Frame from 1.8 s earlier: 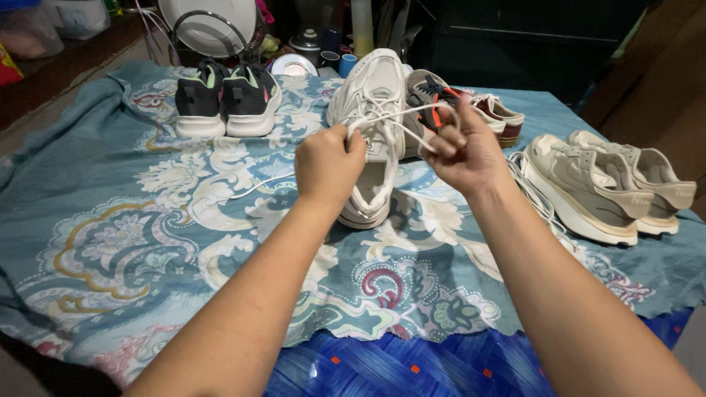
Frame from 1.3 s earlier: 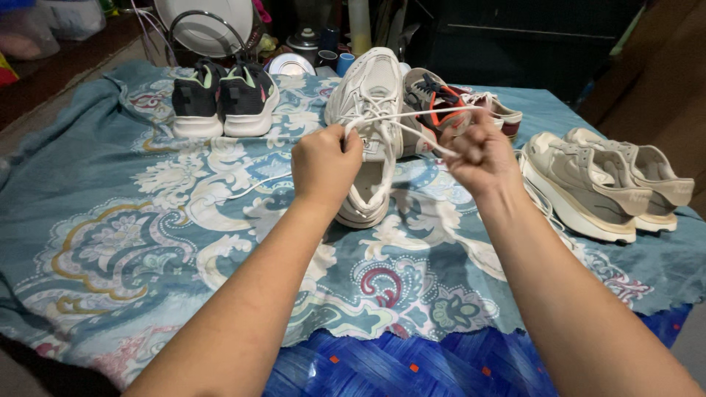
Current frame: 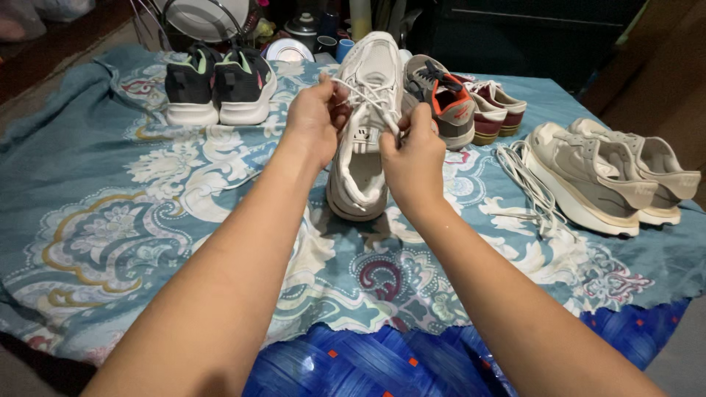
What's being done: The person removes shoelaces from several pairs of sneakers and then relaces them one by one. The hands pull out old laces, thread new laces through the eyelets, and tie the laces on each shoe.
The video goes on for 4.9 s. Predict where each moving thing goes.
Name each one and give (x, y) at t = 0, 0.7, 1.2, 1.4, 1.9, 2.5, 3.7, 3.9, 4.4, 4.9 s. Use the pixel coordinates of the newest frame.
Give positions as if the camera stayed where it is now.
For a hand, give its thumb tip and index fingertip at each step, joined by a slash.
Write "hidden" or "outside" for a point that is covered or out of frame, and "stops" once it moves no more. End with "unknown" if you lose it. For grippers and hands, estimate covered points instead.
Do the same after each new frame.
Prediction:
white mesh sneaker: (365, 127) (367, 130) (364, 130) (364, 129) (372, 148) (366, 127) stops
white shoelace: (362, 97) (356, 104) (339, 97) (337, 113) (391, 107) (308, 158) (369, 97) (380, 103) (377, 104) (383, 108)
left hand: (339, 74)/(346, 83) (318, 90)/(320, 110) (259, 77)/(278, 88) (287, 105)/(290, 115) (386, 115)/(377, 109) (245, 129)/(227, 137) (353, 123)/(342, 116) stops
right hand: (390, 131)/(408, 124) (394, 131)/(412, 127) (392, 132)/(411, 127) (392, 131)/(410, 126) (388, 132)/(410, 127) (396, 129)/(414, 121) (404, 86)/(400, 106) (426, 89)/(416, 108) (414, 102)/(412, 116) (423, 109)/(418, 125)

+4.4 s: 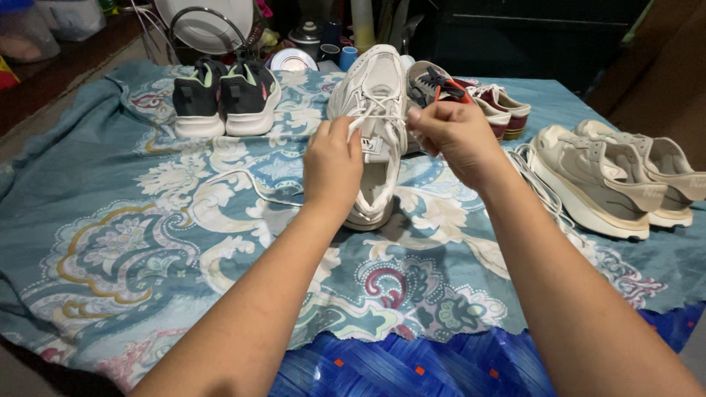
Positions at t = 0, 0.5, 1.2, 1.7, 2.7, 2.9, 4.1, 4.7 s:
white shoelace: (384, 112) (391, 116) (366, 111) (406, 115) (377, 102) (366, 105) (336, 118) (315, 115)
left hand: (357, 132)/(352, 120) (358, 132)/(353, 124) (358, 133)/(356, 121) (361, 129)/(355, 121) (360, 97)/(358, 95) (345, 97)/(347, 89) (276, 128)/(275, 140) (225, 104)/(237, 124)
right hand: (421, 109)/(419, 123) (430, 116)/(425, 132) (374, 119)/(378, 111) (487, 125)/(491, 130) (399, 137)/(415, 126) (399, 138)/(414, 125) (410, 131)/(422, 118) (411, 131)/(423, 119)

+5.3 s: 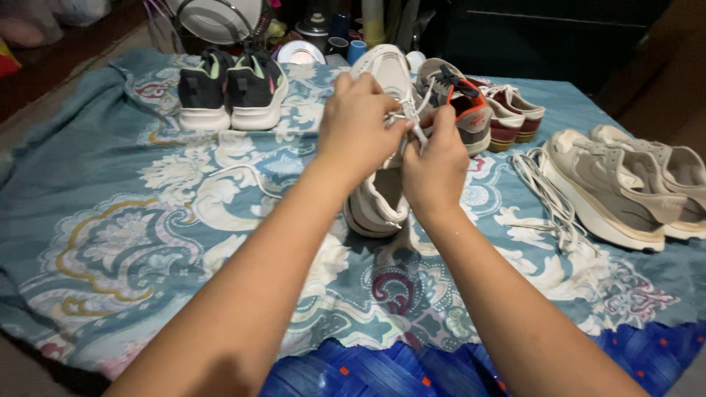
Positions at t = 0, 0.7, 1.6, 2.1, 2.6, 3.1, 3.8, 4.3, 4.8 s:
white mesh sneaker: (386, 154) (373, 138) (382, 141) stops
white shoelace: (399, 110) (310, 192) (376, 105) (376, 109) (376, 105) (391, 107) (381, 111) (384, 108) (375, 105)
left hand: (402, 123)/(393, 112) (247, 101)/(237, 118) (366, 124)/(353, 119) stops
right hand: (411, 130)/(429, 124) (404, 132)/(420, 118) (389, 107)/(403, 114) (397, 108)/(404, 123) (390, 117)/(403, 98) (437, 98)/(441, 90) (420, 112)/(432, 87) (418, 111)/(424, 109) (388, 108)/(396, 111)

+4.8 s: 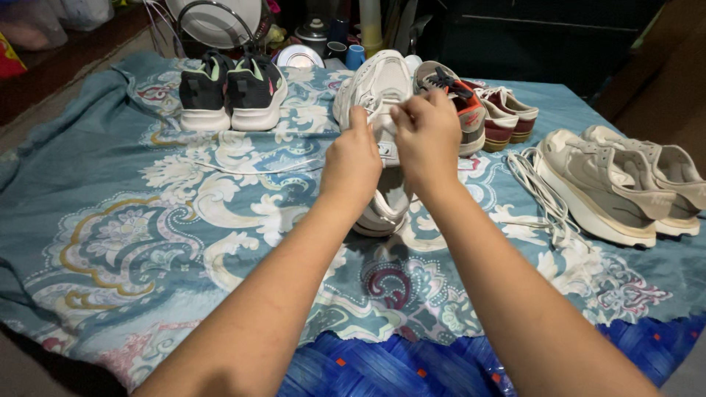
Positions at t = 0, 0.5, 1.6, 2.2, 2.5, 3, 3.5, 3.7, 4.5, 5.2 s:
white shoelace: (381, 106) (379, 100) (373, 95) (334, 101) (264, 166) (350, 95) (338, 97) (251, 164) (266, 165) (264, 169)
left hand: (370, 128)/(360, 118) (377, 114)/(363, 120) (367, 94)/(356, 85) (299, 87)/(282, 74) (356, 104)/(351, 103) (346, 87)/(333, 67) (312, 103)/(309, 102) (351, 98)/(338, 83) (378, 96)/(374, 96) (367, 89)/(360, 92)
right hand: (393, 109)/(401, 111) (481, 116)/(486, 118) (416, 136)/(425, 118) (421, 137)/(429, 115) (413, 140)/(422, 117) (422, 137)/(431, 113) (419, 141)/(428, 116) (414, 141)/(422, 117) (419, 140)/(428, 112) (415, 145)/(419, 117)

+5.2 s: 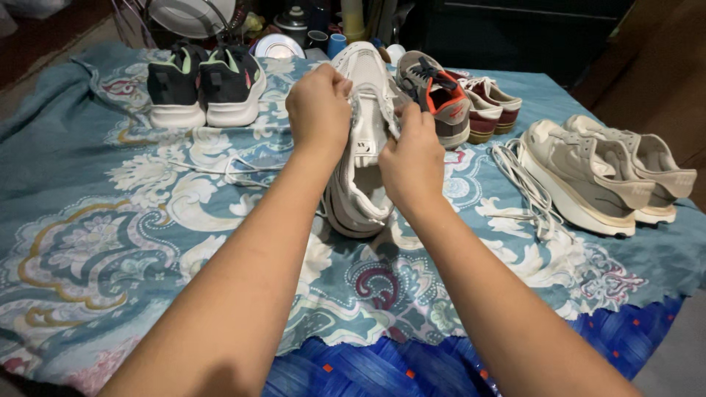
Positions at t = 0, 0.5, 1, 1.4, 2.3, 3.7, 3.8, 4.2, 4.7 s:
white mesh sneaker: (363, 140) (363, 146) (370, 141) (460, 197) (504, 198) (442, 212) stops
white shoelace: (237, 171) (273, 182) (251, 184) stops
bundle of cream shoelaces: (526, 189) (526, 189) (526, 189) (526, 189) (520, 153) (77, 155) (55, 171) outside (28, 130)
left hand: (346, 83)/(339, 86) (224, 89)/(227, 103) (365, 132)/(345, 117) (442, 167)/(422, 147) (468, 177)/(464, 181) (164, 128)/(152, 112) (147, 139)/(124, 123) (21, 164)/(17, 121) (40, 164)/(57, 127)
right hand: (396, 141)/(400, 113) (407, 138)/(412, 116) (401, 143)/(402, 151) (483, 153)/(485, 170) (526, 183)/(536, 183) (110, 210)/(117, 175) (90, 211)/(82, 188) (37, 200)/(31, 181) (206, 165)/(201, 158)

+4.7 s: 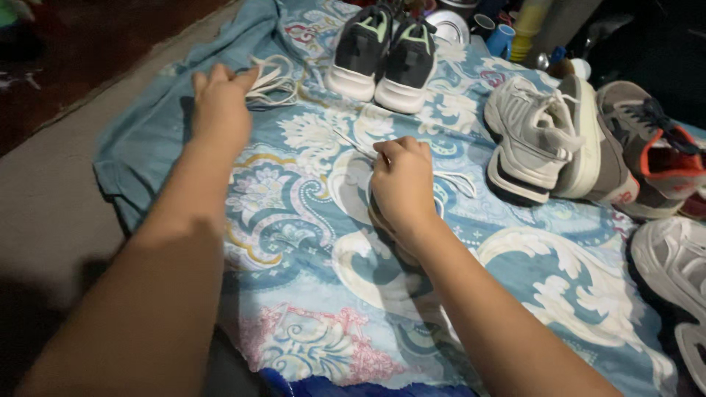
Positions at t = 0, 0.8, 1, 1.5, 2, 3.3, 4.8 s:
white mesh sneaker: (676, 281) (676, 281) outside outside outside outside outside
white shoelace: (441, 182) (441, 182) (441, 182) (441, 182) (441, 182) (418, 205) (563, 173)
bundle of cream shoelaces: (265, 86) (383, 165) stops
white mesh sneaker: (529, 138) (529, 138) (529, 138) (529, 138) (529, 138) (530, 162) (560, 217)
left hand: (234, 106)/(258, 75) (538, 167)/(542, 161) (663, 233)/(664, 215) (653, 310)/(665, 255) (667, 332)/(668, 297) (404, 176)/(408, 158) (565, 108)/(548, 144)
right hand: (380, 160)/(375, 150) (531, 195)/(535, 178) outside outside outside (542, 192)/(572, 169) (585, 99)/(558, 114)

